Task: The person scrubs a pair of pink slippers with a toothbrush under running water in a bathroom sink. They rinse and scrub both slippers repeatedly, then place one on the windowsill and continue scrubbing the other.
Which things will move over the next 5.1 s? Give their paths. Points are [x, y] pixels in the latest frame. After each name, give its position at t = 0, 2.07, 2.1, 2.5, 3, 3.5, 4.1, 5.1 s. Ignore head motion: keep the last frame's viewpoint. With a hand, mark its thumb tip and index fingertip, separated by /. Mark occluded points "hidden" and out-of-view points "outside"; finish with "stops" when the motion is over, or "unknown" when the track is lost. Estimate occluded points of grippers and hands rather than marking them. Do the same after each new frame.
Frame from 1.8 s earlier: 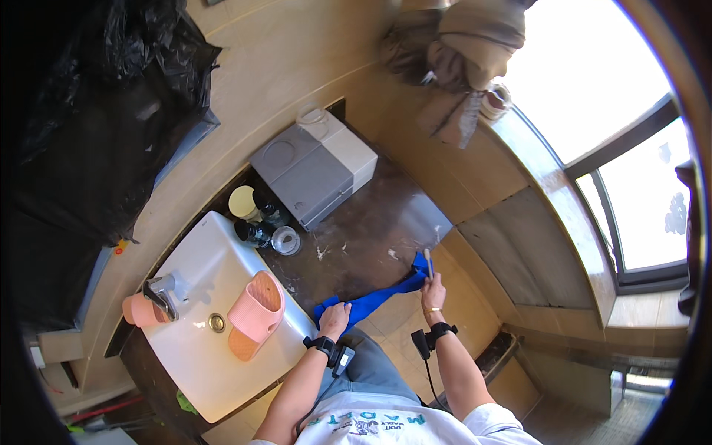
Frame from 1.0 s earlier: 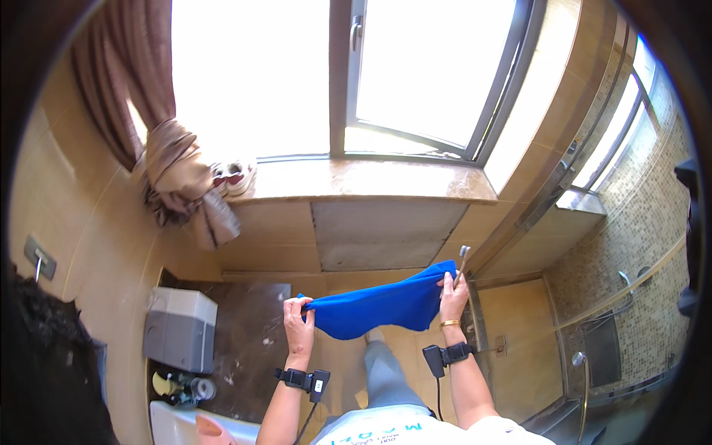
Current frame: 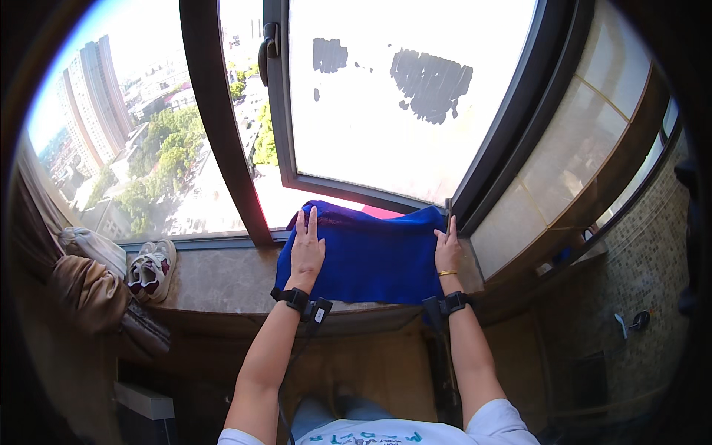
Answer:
blue cloth: [367, 256] [322, 306] stops
toothbrush: [448, 217] outside outside outside outside outside [197, 391] outside
pink slipper: hidden outside outside outside outside outside [163, 413] [164, 416]
left hand: [324, 243]/[315, 213] outside outside outside outside outside [180, 407]/[182, 404] outside
right hand: [440, 233]/[453, 217] outside outside outside outside outside [204, 401]/[201, 394] outside

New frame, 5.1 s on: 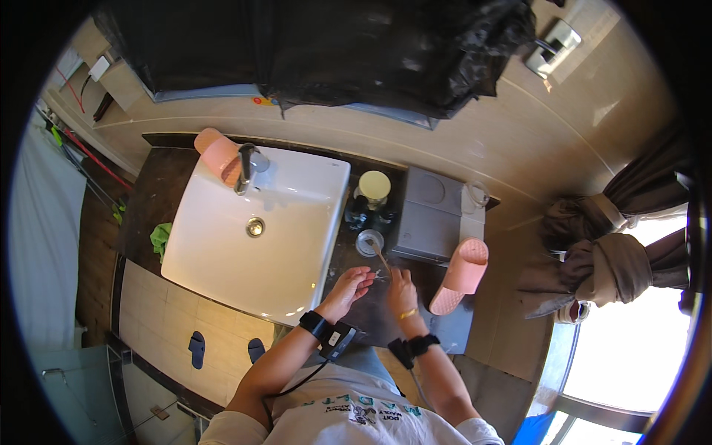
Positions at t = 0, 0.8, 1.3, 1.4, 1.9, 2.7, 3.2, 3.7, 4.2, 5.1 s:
toothbrush: [382, 258] [389, 252] [298, 249] [258, 241] [249, 260] [257, 266] [244, 267] [262, 260] [267, 255] [240, 256]
pink slipper: [219, 156] [221, 153] [198, 202] [208, 225] [226, 249] [238, 256] stops
left hand: [365, 274]/[370, 269] [231, 156]/[224, 141] [217, 200]/[211, 193] [219, 219]/[215, 215] [240, 262]/[244, 246] [248, 269]/[253, 253] [249, 269]/[254, 255] [240, 259]/[249, 255] [242, 263]/[247, 256] [243, 265]/[248, 260]
right hand: [393, 283]/[393, 273] [394, 255]/[397, 258] [309, 277]/[307, 260] [274, 275]/[269, 253] [257, 286]/[251, 263] [260, 292]/[261, 269] [256, 292]/[255, 269] [262, 289]/[264, 266] [264, 284]/[265, 262] [251, 287]/[249, 260]

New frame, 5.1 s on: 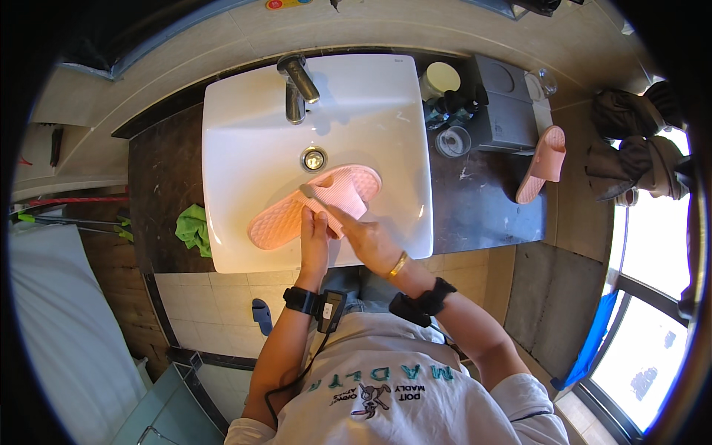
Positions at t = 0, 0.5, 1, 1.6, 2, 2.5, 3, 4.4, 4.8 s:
toothbrush: [320, 202] [313, 213] [355, 188] [453, 150] [456, 145] [386, 190] [381, 206] [400, 175] [386, 200]
pink slipper: [315, 205] [317, 201] [318, 200] [368, 170] [365, 165] [362, 173] [366, 183] [360, 183] [359, 184]
left hand: [321, 211]/[323, 203] [324, 216]/[324, 202] [336, 206]/[334, 196] [372, 168]/[360, 161] [364, 171]/[354, 160] [352, 178]/[353, 168] [340, 189]/[353, 174] [356, 194]/[361, 185] [351, 195]/[358, 183]
right hand: [349, 235]/[337, 203] [343, 245]/[331, 216] [375, 227]/[371, 196] [457, 164]/[454, 156] [462, 166]/[455, 152] [421, 219]/[407, 192] [422, 221]/[403, 196] [419, 213]/[411, 185] [418, 220]/[404, 194]

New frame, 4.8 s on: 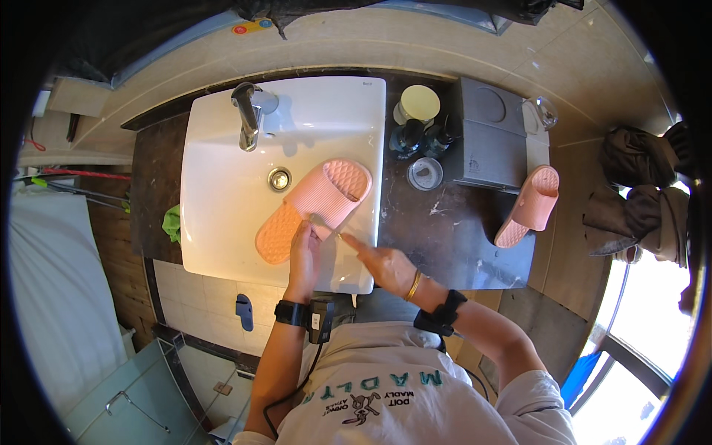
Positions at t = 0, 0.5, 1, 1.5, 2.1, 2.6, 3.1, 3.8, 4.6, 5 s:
toothbrush: [333, 230] [336, 220] [431, 184] [412, 182] [361, 208] [361, 202] [382, 182] [359, 221] [361, 199] [355, 225]
pink slipper: [315, 209] [323, 207] [340, 199] [338, 197] [347, 189] [355, 178] [353, 178] [349, 192] stops
left hand: [303, 220]/[315, 208] [307, 215]/[319, 204] [327, 206]/[339, 194] [308, 197]/[335, 186] [296, 191]/[337, 182] [308, 192]/[346, 185] [357, 199]/[358, 196] [329, 191]/[340, 189] [332, 190]/[342, 188] [322, 186]/[333, 184]
right hand: [365, 253]/[351, 227] [370, 253]/[358, 222] [433, 204]/[434, 188] [424, 223]/[423, 197] [384, 244]/[382, 213] [384, 241]/[382, 212] [389, 230]/[391, 202] [382, 252]/[375, 224] [386, 245]/[383, 217] [387, 259]/[378, 231]

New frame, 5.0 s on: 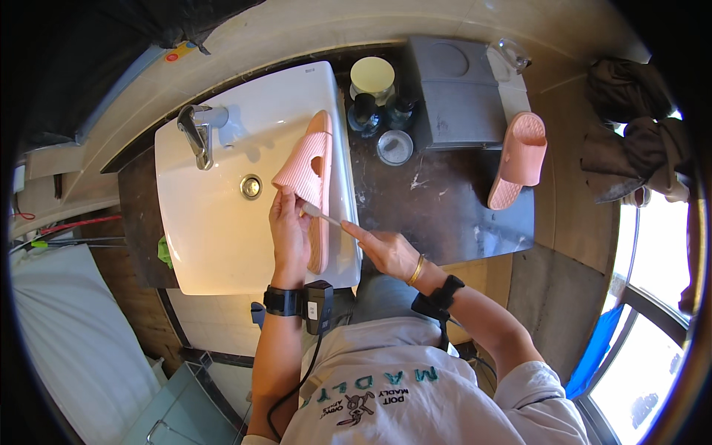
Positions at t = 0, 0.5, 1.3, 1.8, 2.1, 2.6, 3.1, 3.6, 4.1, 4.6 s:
toothbrush: [327, 218] [329, 218] [356, 170] [400, 150] [371, 169] [315, 206] [325, 194] [335, 169] [324, 217] [344, 199]
pink slipper: [309, 184] [302, 188] [307, 190] [310, 189] [310, 189] [310, 190] [301, 198] [301, 201] [296, 208] [293, 219]
left hand: [284, 186]/[296, 181] [278, 187]/[289, 179] [287, 188]/[296, 183] [301, 186]/[309, 183] [290, 184]/[306, 176] [273, 188]/[298, 177] [285, 192]/[287, 186] [280, 194]/[286, 187] [277, 197]/[284, 190] [285, 204]/[289, 204]
right hand: [369, 246]/[350, 220] [363, 241]/[347, 211] [377, 207]/[374, 178] [406, 159]/[405, 157] [395, 200]/[387, 177] [349, 234]/[336, 204] [356, 225]/[345, 195] [357, 217]/[352, 184] [355, 239]/[340, 210] [374, 234]/[361, 206]

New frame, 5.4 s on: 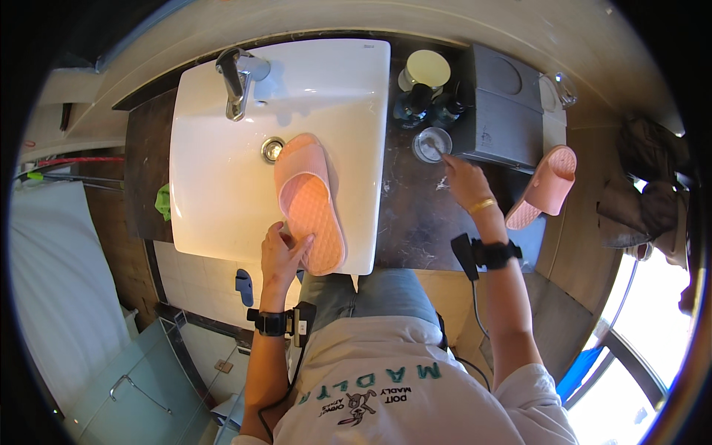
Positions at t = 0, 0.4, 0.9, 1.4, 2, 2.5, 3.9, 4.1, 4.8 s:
toothbrush: [438, 151] [334, 219] [320, 223] [317, 229] [376, 178] [434, 156] [337, 196] [314, 231] [334, 184]
pink slipper: [308, 201] [314, 193] [311, 192] [305, 189] [311, 172] [316, 172] stops
left hand: [309, 237]/[283, 225] [317, 229]/[299, 212] [306, 227]/[298, 202] [302, 223]/[292, 197] [302, 222]/[288, 186] [300, 228]/[289, 189] [291, 233]/[275, 190] [293, 235]/[275, 190] [282, 232]/[286, 197]
right hand: [447, 167]/[443, 157] [369, 246]/[353, 219] [351, 255]/[336, 225] [353, 250]/[340, 218] [400, 222]/[398, 194] [446, 174]/[444, 164] [381, 246]/[355, 213] [373, 251]/[343, 222] [374, 230]/[353, 192]

